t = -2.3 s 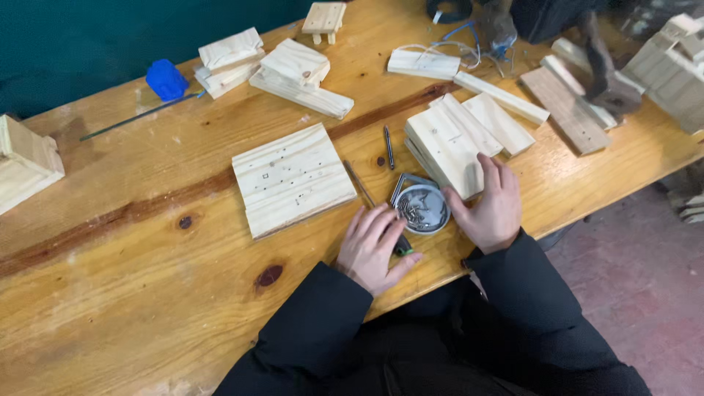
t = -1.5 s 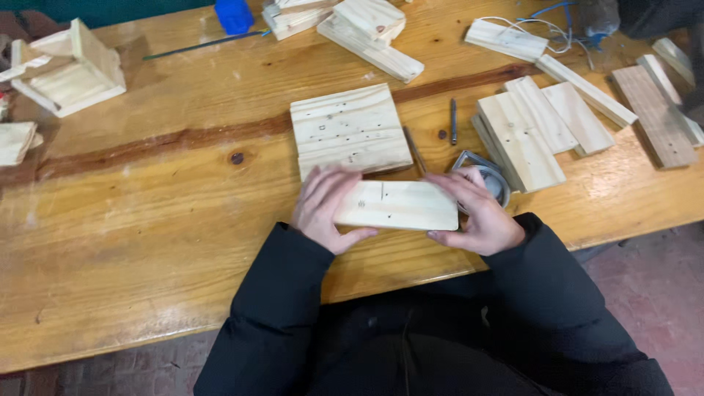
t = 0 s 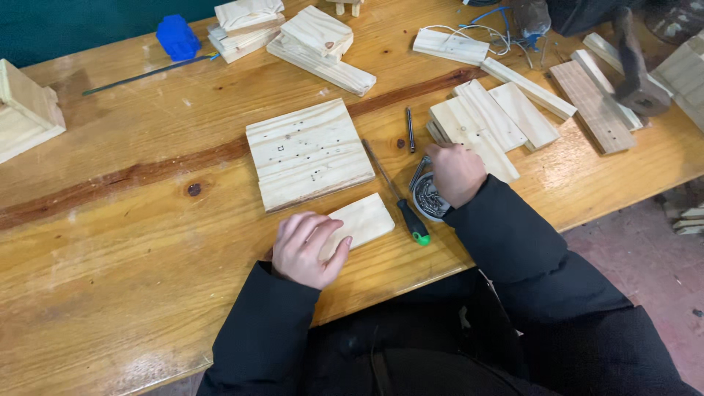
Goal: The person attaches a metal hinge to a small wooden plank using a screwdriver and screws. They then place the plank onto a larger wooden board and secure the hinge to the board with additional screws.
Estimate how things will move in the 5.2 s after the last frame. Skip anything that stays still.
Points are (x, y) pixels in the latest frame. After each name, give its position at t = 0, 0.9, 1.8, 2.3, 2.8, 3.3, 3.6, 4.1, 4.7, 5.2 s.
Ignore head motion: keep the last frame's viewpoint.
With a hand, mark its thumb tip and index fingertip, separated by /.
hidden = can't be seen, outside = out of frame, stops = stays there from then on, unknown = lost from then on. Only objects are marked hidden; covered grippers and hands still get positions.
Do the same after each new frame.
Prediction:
small pale wooden plank: (350, 228) (329, 233) (340, 259) (339, 261) (339, 243) (329, 237) (344, 248) stops
metal L-shaped bracket: (422, 167) (360, 226) (348, 240) (359, 239) (359, 230) (359, 232) (366, 247) (355, 241) stops
left hand: (348, 241)/(342, 227) (308, 247)/(299, 231) (326, 281)/(324, 254) (346, 294)/(334, 243) (322, 274)/(315, 241) (299, 270)/(302, 240) (307, 263)/(317, 246) (342, 281)/(328, 245) (332, 262)/(331, 245) (331, 262)/(329, 246)
right hand: (442, 164)/(432, 162) (367, 217)/(358, 207) (356, 247)/(361, 231) (369, 226)/(359, 216) (371, 221)/(366, 213) (367, 220)/(362, 213) (371, 232)/(369, 223) (368, 241)/(363, 229) stops

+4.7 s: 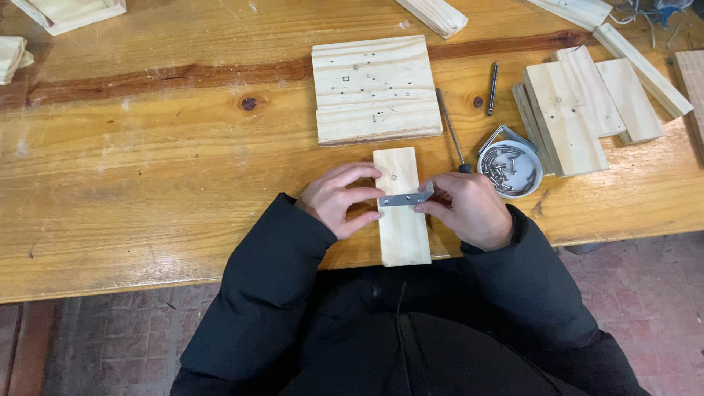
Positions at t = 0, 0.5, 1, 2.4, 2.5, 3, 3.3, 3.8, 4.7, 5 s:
small metal screw: hidden hidden hidden hidden hidden (410, 199) (410, 197) (439, 177) (418, 193) (416, 193)
left hand: (382, 213)/(384, 195) (381, 213)/(382, 196) (382, 214)/(383, 197) (408, 213)/(406, 190) (416, 217)/(412, 195) (405, 201)/(406, 201) (403, 198)/(404, 201) (399, 199)/(394, 195) stops
right hand: (421, 204)/(422, 190) (420, 204)/(422, 190) (419, 205)/(423, 190) (442, 191)/(435, 194) (422, 199)/(418, 205) (421, 194)/(417, 209) (421, 197)/(416, 201) (444, 180)/(451, 140) (425, 195)/(421, 140) (424, 199)/(419, 138)

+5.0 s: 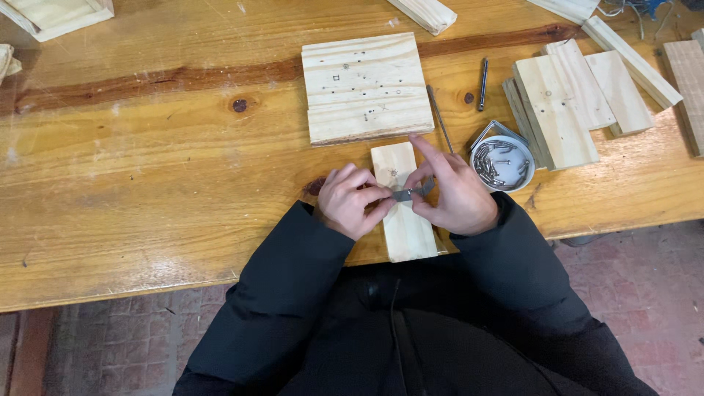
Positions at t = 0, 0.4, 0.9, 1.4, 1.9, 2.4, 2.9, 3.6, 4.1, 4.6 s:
right hand: (418, 197)/(410, 137) (415, 195)/(408, 145) (418, 194)/(405, 151) (418, 192)/(403, 151) (412, 191)/(405, 151) (417, 194)/(409, 146) (415, 195)/(401, 154) stops

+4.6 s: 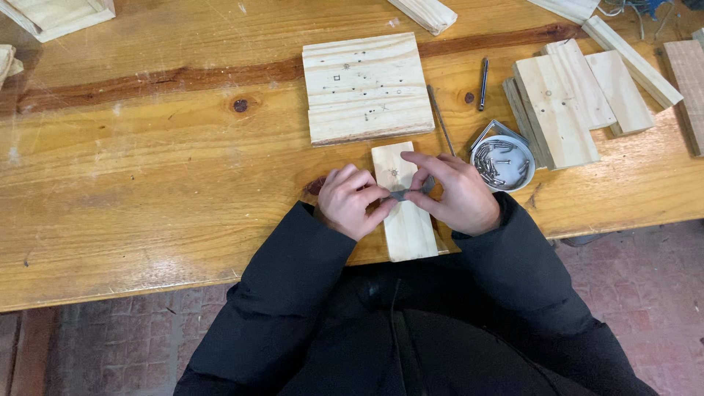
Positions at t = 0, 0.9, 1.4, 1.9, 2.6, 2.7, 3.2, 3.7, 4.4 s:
black and green screwdriver: (452, 152) (450, 157) (556, 142) (458, 174) (422, 205) (419, 202) (475, 181) (467, 178) (416, 175)
left hand: (391, 198)/(384, 198) (397, 214)/(393, 197) (396, 212)/(393, 187) (397, 214)/(394, 187) (396, 211)/(395, 186) (394, 211)/(394, 187) (402, 210)/(407, 196) (402, 204)/(400, 204) (403, 209)/(394, 208)
right hand: (411, 192)/(400, 157) (451, 200)/(471, 178) (626, 137)/outside (515, 151)/(552, 93) (484, 176)/(484, 154) (476, 165)/(478, 147) (570, 163)/(579, 137) (473, 202)/(506, 198) (438, 208)/(441, 201)

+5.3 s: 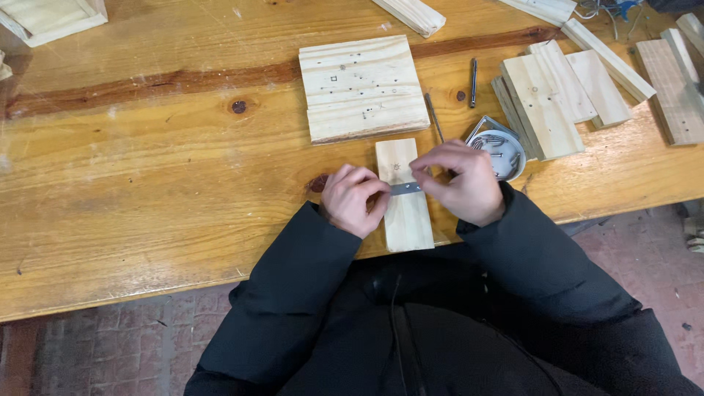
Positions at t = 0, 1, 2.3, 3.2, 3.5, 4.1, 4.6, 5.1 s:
black and green screwdriver: (442, 141) (442, 141) (442, 141) (442, 141) (442, 141) (485, 149) (535, 130) (498, 148)
small metal screw: (412, 168) (413, 183) hidden hidden (417, 187) stops
left hand: (390, 194)/(386, 194) (388, 192)/(387, 193) (387, 191)/(387, 194) (387, 191)/(387, 194) (387, 193)/(387, 194) (399, 201)/(397, 184) stops
right hand: (419, 168)/(412, 166) (415, 187)/(414, 181) (407, 189)/(410, 183) (407, 186)/(411, 181) (417, 193)/(428, 172) (497, 179)/(505, 155) (583, 95)/(642, 71) (530, 118)/(569, 81)

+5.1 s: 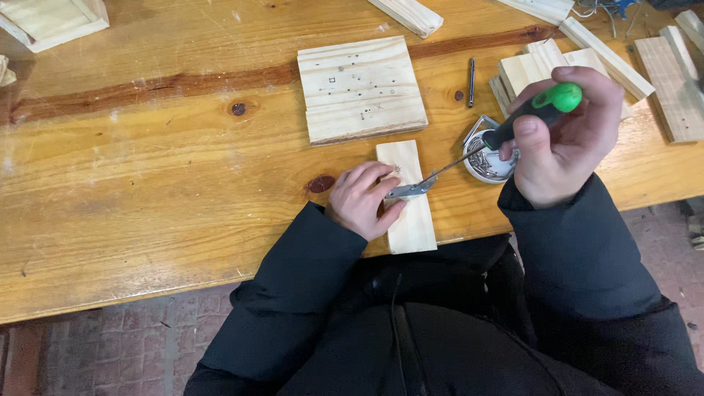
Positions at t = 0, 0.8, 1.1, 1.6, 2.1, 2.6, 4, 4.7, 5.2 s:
black and green screwdriver: (486, 144) (468, 145) (473, 146) (473, 144) (475, 148) (488, 155) (490, 150) (488, 142) (480, 139)
right hand: (525, 115)/(564, 78) (498, 121)/(529, 75) (527, 148)/(553, 89) (515, 134)/(537, 94) (511, 125)/(535, 92) (492, 144)/(540, 116) (483, 122)/(543, 93) (504, 131)/(548, 90) (485, 123)/(543, 79)

